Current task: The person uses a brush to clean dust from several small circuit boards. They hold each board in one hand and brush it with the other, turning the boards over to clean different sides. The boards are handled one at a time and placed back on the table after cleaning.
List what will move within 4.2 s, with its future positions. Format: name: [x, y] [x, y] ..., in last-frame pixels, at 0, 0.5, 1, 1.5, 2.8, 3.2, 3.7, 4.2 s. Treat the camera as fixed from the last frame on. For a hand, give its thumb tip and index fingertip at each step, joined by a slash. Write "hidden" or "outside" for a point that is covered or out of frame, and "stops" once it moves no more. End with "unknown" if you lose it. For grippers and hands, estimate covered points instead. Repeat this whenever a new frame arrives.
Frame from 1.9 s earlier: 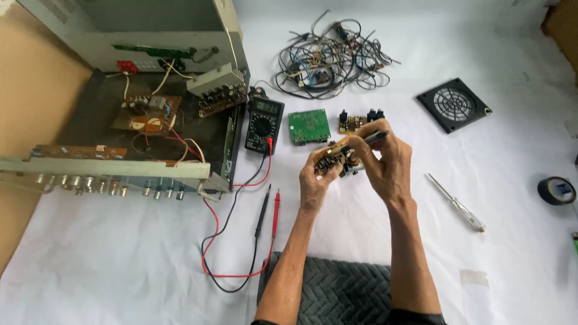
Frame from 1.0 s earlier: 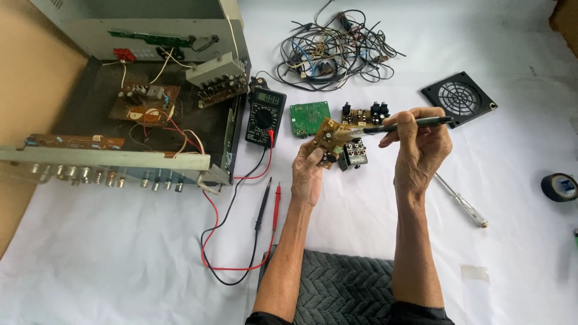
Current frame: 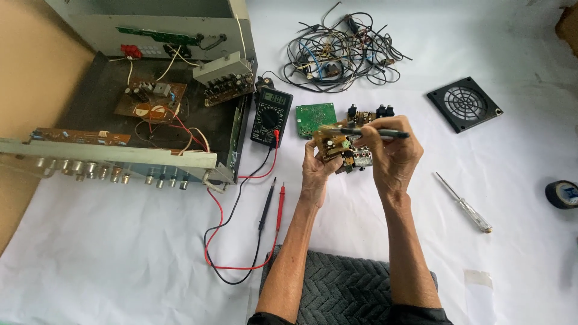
paintbrush with black and gray handle: [364, 133] [360, 140] [378, 131] [379, 132] [380, 133] [379, 133] [361, 136] [373, 133]
tan circuit board with knobs: [332, 144] [319, 141] [314, 140] [318, 143] [323, 140] [326, 141] [327, 142] [333, 144]
left hand: [340, 159]/[325, 141] [324, 149]/[310, 134] [321, 150]/[307, 133] [324, 152]/[309, 136] [322, 150]/[313, 131] [329, 152]/[316, 130] [336, 154]/[323, 136] [336, 155]/[325, 137]
right hand: [365, 126]/[369, 129] [355, 131]/[361, 132] [382, 120]/[383, 125] [381, 123]/[383, 128] [389, 116]/[389, 126] [389, 117]/[388, 126] [362, 130]/[364, 130] [376, 122]/[379, 129]

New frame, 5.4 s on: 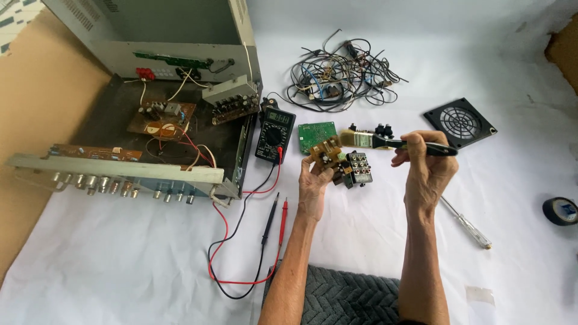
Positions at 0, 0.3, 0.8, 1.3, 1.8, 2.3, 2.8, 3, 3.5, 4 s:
paintbrush with black and gray handle: [397, 144] [390, 144] [363, 151] [365, 155] [378, 149] [383, 149] [373, 151] [390, 149] [377, 152] [378, 151]
tan circuit board with knobs: [329, 157] [327, 157] [323, 156] [319, 157] [318, 158] [313, 156] [326, 157] [326, 157] [332, 159] [336, 155]
left hand: [334, 167]/[321, 153] [327, 167]/[315, 151] [333, 166]/[316, 154] [329, 165]/[313, 156] [327, 165]/[311, 157] [317, 166]/[298, 156] [322, 165]/[312, 149] [323, 165]/[313, 151] [334, 167]/[327, 144] [327, 170]/[326, 146]
right hand: [414, 131]/[405, 138] [403, 131]/[397, 139] [367, 141]/[369, 151] [371, 143]/[372, 153] [384, 138]/[384, 150] [389, 138]/[389, 145] [380, 140]/[381, 149] [400, 137]/[396, 146] [379, 141]/[377, 149] [384, 141]/[379, 150]

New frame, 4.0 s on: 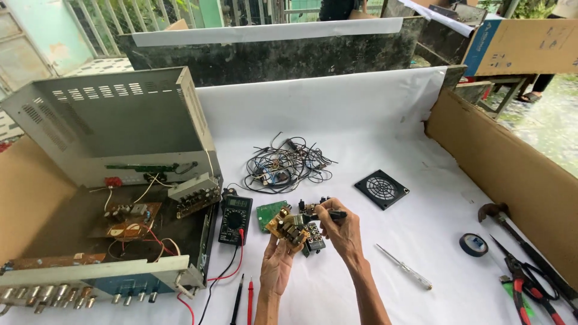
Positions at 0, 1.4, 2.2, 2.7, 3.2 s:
tan circuit board with knobs: [289, 227] [285, 232] [289, 237] [297, 239] [272, 236]
left hand: [283, 241]/[279, 222] [295, 243]/[282, 230] [292, 242]/[285, 233] [297, 242]/[292, 237] [259, 237]/[262, 236]
right hand: [318, 208]/[317, 216] [308, 216]/[311, 218] [315, 213]/[313, 211] [320, 209]/[321, 207] [321, 221]/[316, 221]

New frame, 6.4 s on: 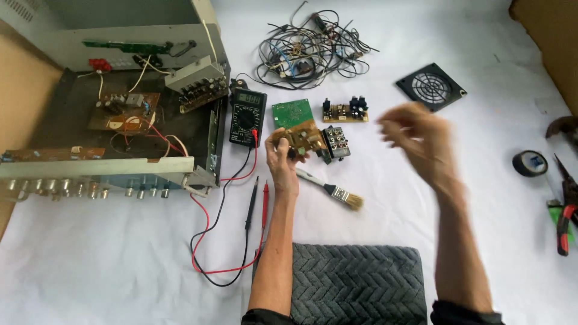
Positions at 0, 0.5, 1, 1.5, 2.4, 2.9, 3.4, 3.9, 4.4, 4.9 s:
paintbrush with black and gray handle: [328, 188] [327, 191] [342, 204] [342, 204] [342, 204] [342, 204] [342, 204] [342, 204] [342, 204] [349, 197]
tan circuit board with knobs: [304, 142] [289, 134] [302, 144] [299, 143] [295, 141] [317, 172] [331, 187] [332, 187] [304, 141] [302, 137]
narrow brown circuit board with black connectors: [345, 111] [345, 111] [346, 111] [353, 104] stops
RCA jack panel board: [334, 144] [334, 144] [334, 144] [334, 144] [356, 131] [353, 135] stops
left hand: [284, 140]/[281, 133] [269, 138]/[264, 136] [278, 138]/[279, 134] [277, 139]/[279, 135] [271, 137]/[275, 136] [300, 146]/[316, 144] [321, 162]/[337, 161] [320, 161]/[337, 159] [278, 137]/[285, 131] [281, 137]/[283, 133]
right hand: [386, 131]/[386, 124] [330, 199]/[328, 185] [350, 129]/[354, 96] [363, 115]/[368, 92] [344, 154]/[346, 109] [295, 138]/[286, 102] [289, 121]/[288, 112] [307, 98]/[304, 97] [333, 156]/[330, 151] [344, 198]/[354, 191]

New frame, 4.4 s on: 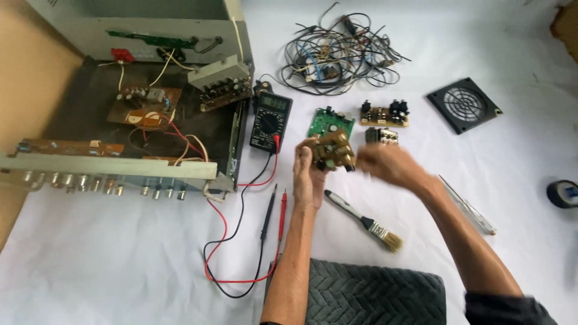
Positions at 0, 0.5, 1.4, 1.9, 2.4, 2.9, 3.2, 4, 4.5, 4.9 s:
paintbrush with black and gray handle: [363, 219] [373, 214] [400, 131] [376, 139] [377, 136] [374, 142] [378, 138] [380, 143] [362, 150] [364, 150]
tan circuit board with knobs: [331, 152] [328, 147] [334, 146] [333, 142] [331, 143] [324, 145] [320, 146] [324, 147] stops
left hand: [304, 146]/[312, 139] [308, 146]/[309, 141] [330, 152]/[323, 136] [337, 161]/[322, 139] [335, 159]/[316, 140] [332, 161]/[311, 144] [328, 160]/[309, 145] [324, 157]/[311, 143] [333, 159]/[318, 145] [329, 158]/[313, 146]
right hand: [359, 169]/[356, 164] [365, 214]/[376, 207] [394, 121]/[391, 119] [366, 136]/[366, 130] [363, 135]/[363, 130] [362, 139]/[360, 133] [364, 134]/[363, 130] [371, 145]/[366, 140] [356, 148]/[353, 144] [353, 146]/[356, 140]

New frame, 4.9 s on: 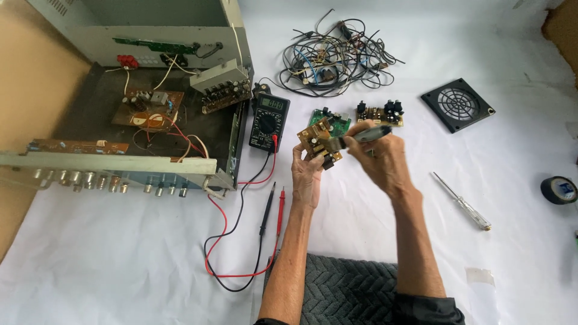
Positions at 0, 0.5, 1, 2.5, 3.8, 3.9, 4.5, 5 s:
paintbrush with black and gray handle: [353, 140] [357, 138] [359, 138] [367, 132] [377, 130] [377, 131] [376, 132] [368, 133]
tan circuit board with knobs: [319, 144] [311, 143] [309, 145] [332, 151] [333, 151] [332, 151] [326, 149] [328, 148]
left hand: [323, 152]/[308, 141] [321, 151]/[305, 140] [320, 151]/[306, 136] [331, 155]/[321, 133] [333, 155]/[319, 126] [333, 155]/[317, 126] [325, 153]/[311, 130] [332, 158]/[313, 131]
right hand: [345, 138]/[347, 133] [352, 136]/[351, 132] [353, 136]/[354, 132] [356, 129]/[356, 127] [366, 125]/[367, 127] [366, 126]/[368, 127] [358, 132]/[358, 131] [355, 128]/[360, 131]

